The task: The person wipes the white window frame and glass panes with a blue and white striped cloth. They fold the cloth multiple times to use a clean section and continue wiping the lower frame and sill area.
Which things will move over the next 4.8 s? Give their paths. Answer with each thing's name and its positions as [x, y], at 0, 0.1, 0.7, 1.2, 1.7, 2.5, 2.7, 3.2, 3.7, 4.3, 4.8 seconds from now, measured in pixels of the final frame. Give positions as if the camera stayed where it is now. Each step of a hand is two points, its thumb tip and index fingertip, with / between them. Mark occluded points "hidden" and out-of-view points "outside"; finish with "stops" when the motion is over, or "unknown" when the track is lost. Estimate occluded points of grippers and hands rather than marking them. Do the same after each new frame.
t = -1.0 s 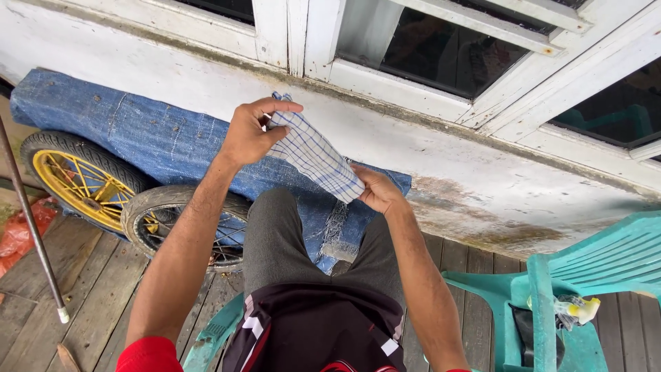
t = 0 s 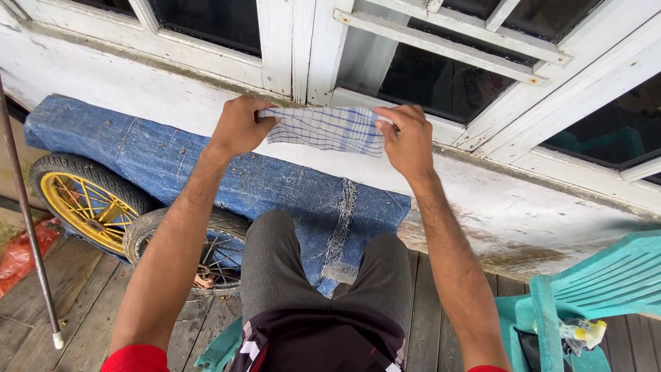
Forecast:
blue and white striped cloth: [326, 128] [333, 127] [335, 150] [361, 175] [347, 193] [350, 181] [353, 178] [369, 162] [364, 171] [385, 189] [402, 183]
left hand: [273, 119]/[278, 109] [275, 112]/[276, 104] [313, 126]/[308, 124] [326, 200]/[321, 147] [362, 181]/[354, 182] [329, 191]/[336, 174] [334, 179]/[335, 166] [360, 185]/[354, 158] [370, 179]/[362, 175] [396, 192]/[387, 186] [407, 194]/[395, 185]
right hand: [377, 120]/[374, 110] [390, 109]/[387, 104] [374, 156]/[393, 122] [391, 163]/[390, 149] [396, 160]/[352, 163] [355, 193]/[358, 164] [363, 184]/[367, 173] [388, 155]/[411, 138] [358, 190]/[363, 191] [394, 204]/[389, 221] [399, 198]/[395, 202]

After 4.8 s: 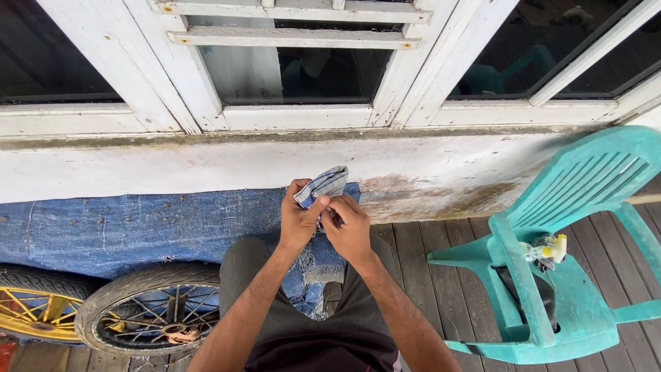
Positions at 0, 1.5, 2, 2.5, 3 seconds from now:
blue and white striped cloth: [322, 186] [291, 185] [324, 78] [322, 51] [404, 52]
left hand: [330, 196]/[317, 190] [318, 210]/[315, 168] [289, 114]/[291, 81] [283, 82]/[276, 34] [286, 88]/[277, 31]
right hand: [325, 203]/[323, 208] [327, 179]/[299, 179] [335, 95]/[318, 66] [326, 54]/[303, 30] [408, 58]/[396, 31]

